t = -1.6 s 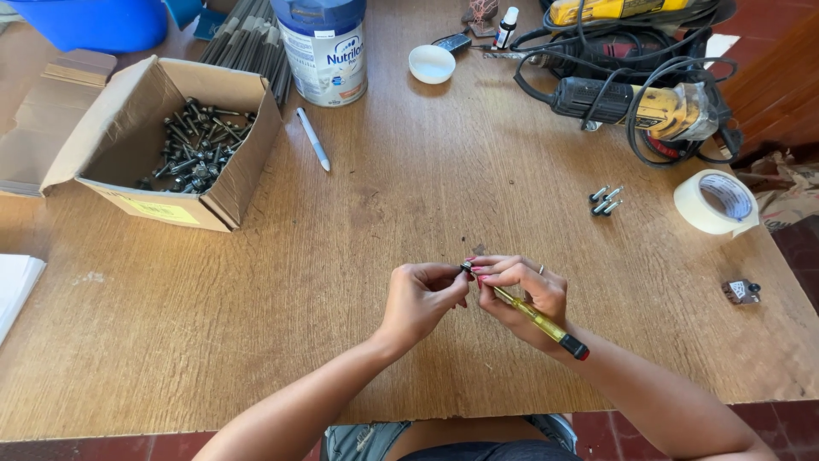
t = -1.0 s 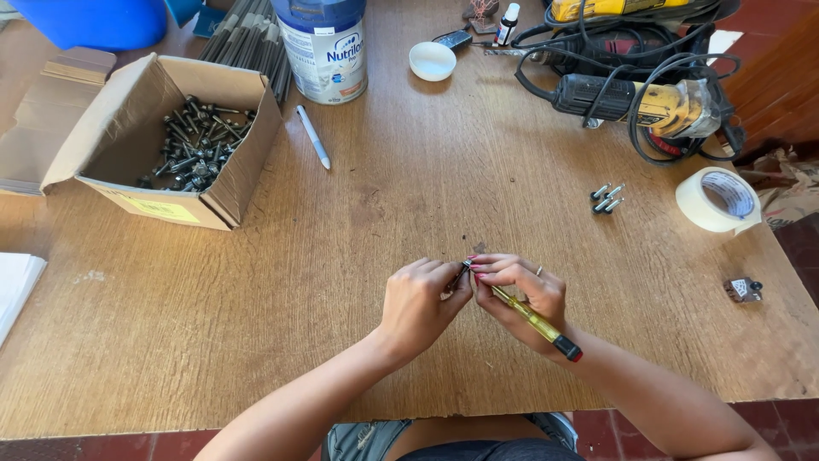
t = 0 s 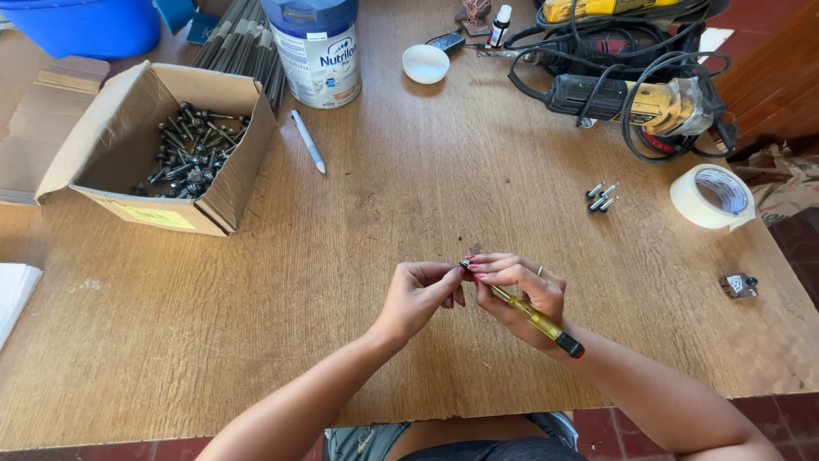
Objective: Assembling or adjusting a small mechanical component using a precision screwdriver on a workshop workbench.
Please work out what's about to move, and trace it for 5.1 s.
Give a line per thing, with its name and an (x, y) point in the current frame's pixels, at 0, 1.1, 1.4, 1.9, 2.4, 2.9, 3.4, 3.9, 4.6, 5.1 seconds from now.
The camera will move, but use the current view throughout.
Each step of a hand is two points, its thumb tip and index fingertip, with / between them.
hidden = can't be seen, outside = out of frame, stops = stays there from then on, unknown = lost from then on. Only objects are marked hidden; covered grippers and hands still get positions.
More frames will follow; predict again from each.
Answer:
left hand: (462, 273)/(471, 271) (477, 280)/(480, 275) (468, 273)/(474, 275) (470, 276)/(472, 270) (465, 275)/(466, 270) (473, 279)/(475, 277) (468, 275)/(478, 274) (465, 278)/(466, 276) (469, 273)/(481, 281) (478, 279)/(482, 270)

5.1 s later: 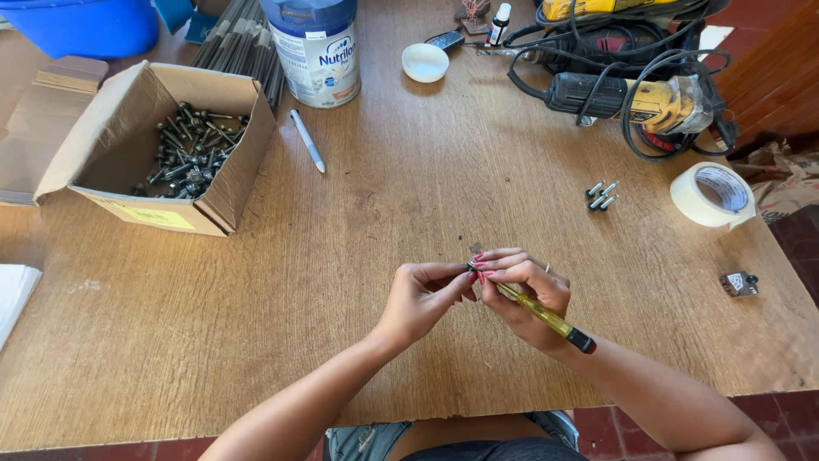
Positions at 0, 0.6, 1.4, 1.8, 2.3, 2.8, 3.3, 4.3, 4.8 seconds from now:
yellow-handled screwdriver: (541, 312) (542, 312) (550, 282) (522, 288) (520, 278) (522, 279) (584, 198) (496, 303) (503, 328)
hex-head screw with black washer: (468, 270) (470, 268) (465, 266) (469, 269) (261, 156) hidden hidden hidden hidden
hex-head screw with black washer: (594, 190) (594, 190) (594, 190) (594, 190) (594, 190) (594, 190) (554, 209) (464, 254) (448, 257)
left hand: (477, 278)/(480, 269) (476, 279)/(481, 273) (467, 274)/(480, 269) (469, 281)/(480, 277) (261, 172)/(263, 160) (210, 182)/(179, 151) (427, 243)/(434, 221) (451, 257)/(465, 259) (449, 260)/(453, 255)
right hand: (476, 273)/(483, 278) (476, 273)/(486, 278) (503, 248)/(496, 241) (472, 277)/(471, 258) (476, 266)/(477, 251) (481, 262)/(482, 249) (567, 180)/(578, 170) (471, 283)/(469, 282) (470, 304)/(454, 285)

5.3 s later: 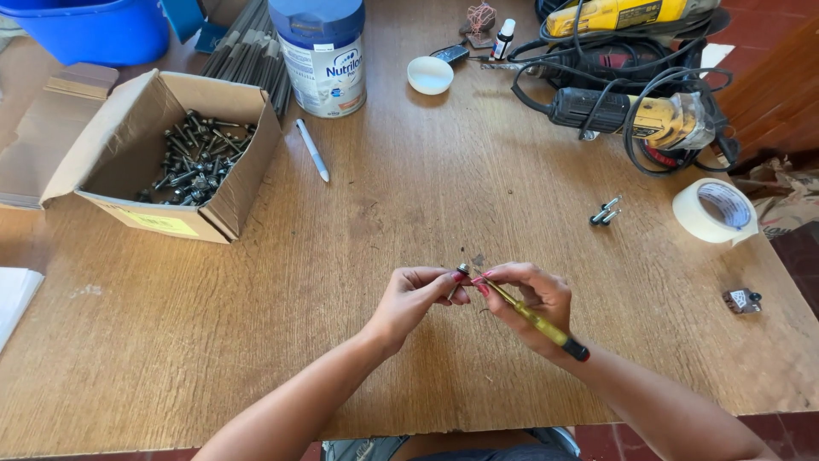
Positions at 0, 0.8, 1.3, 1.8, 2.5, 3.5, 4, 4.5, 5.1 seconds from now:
left hand: (458, 277)/(469, 277) (460, 283)/(472, 286) (462, 284)/(473, 289) (463, 283)/(472, 287) (466, 286)/(473, 283) (473, 285)/(473, 278) (470, 290)/(475, 281) (470, 292)/(472, 280) (478, 294)/(480, 287)
right hand: (481, 289)/(488, 278) (479, 294)/(486, 292) stops

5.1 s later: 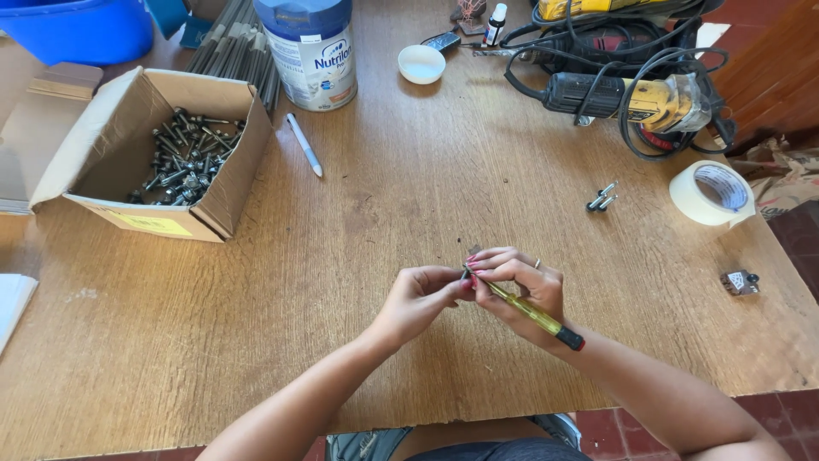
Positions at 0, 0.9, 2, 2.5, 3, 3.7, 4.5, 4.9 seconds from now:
yellow-handled screwdriver: (530, 310) (531, 311) (554, 241) (530, 281) (524, 268) (510, 291) (587, 193) (637, 179)
hex-head screw with black washer: (465, 273) (462, 270) (455, 263) (465, 273) (425, 230) hidden hidden hidden
left hand: (474, 284)/(475, 277) (471, 281)/(473, 268) (448, 271)/(451, 265) (463, 283)/(467, 276) (420, 237)/(421, 232) (215, 159)/(207, 155) (466, 269)/(462, 255) (462, 269)/(460, 259)
right hand: (468, 275)/(478, 279) (467, 278)/(476, 280) (505, 233)/(508, 234) (473, 277)/(478, 267) (471, 264)/(471, 260) (461, 284)/(461, 278) (563, 173)/(573, 167) (608, 167)/(621, 164)

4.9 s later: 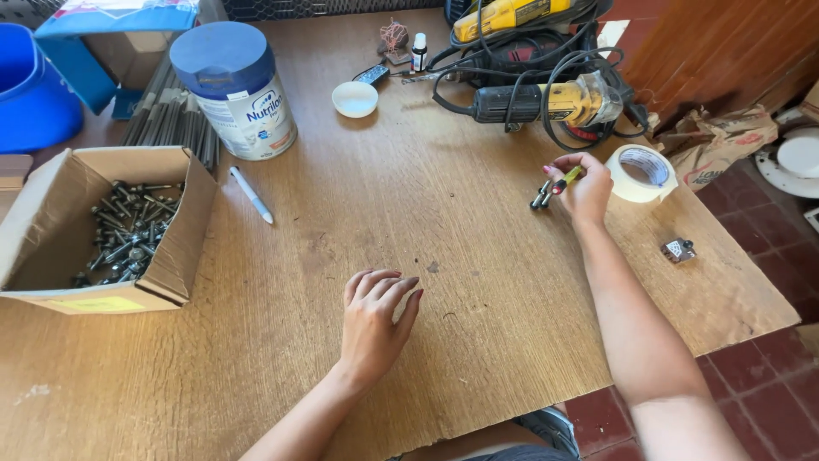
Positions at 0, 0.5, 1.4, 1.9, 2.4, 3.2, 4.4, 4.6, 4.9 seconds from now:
yellow-handled screwdriver: (571, 175) (574, 176) (469, 287) (457, 302) (469, 299) (476, 304) (489, 316) stops
hex-head screw with black washer: (546, 187) (551, 182) (408, 274) (410, 280) (388, 271) (406, 284) (413, 291) stops
left hand: (419, 293)/(416, 284) (420, 295)/(418, 284) (416, 282)/(418, 274) (420, 281)/(415, 274) (397, 268)/(399, 261) (415, 281)/(422, 274) (418, 290)/(427, 284) stops
right hand: (543, 169)/(554, 164) (553, 164)/(555, 166) (423, 286)/(437, 269) (412, 298)/(424, 283) (428, 281)/(415, 280) (423, 290)/(426, 284) (430, 292)/(438, 294) stops

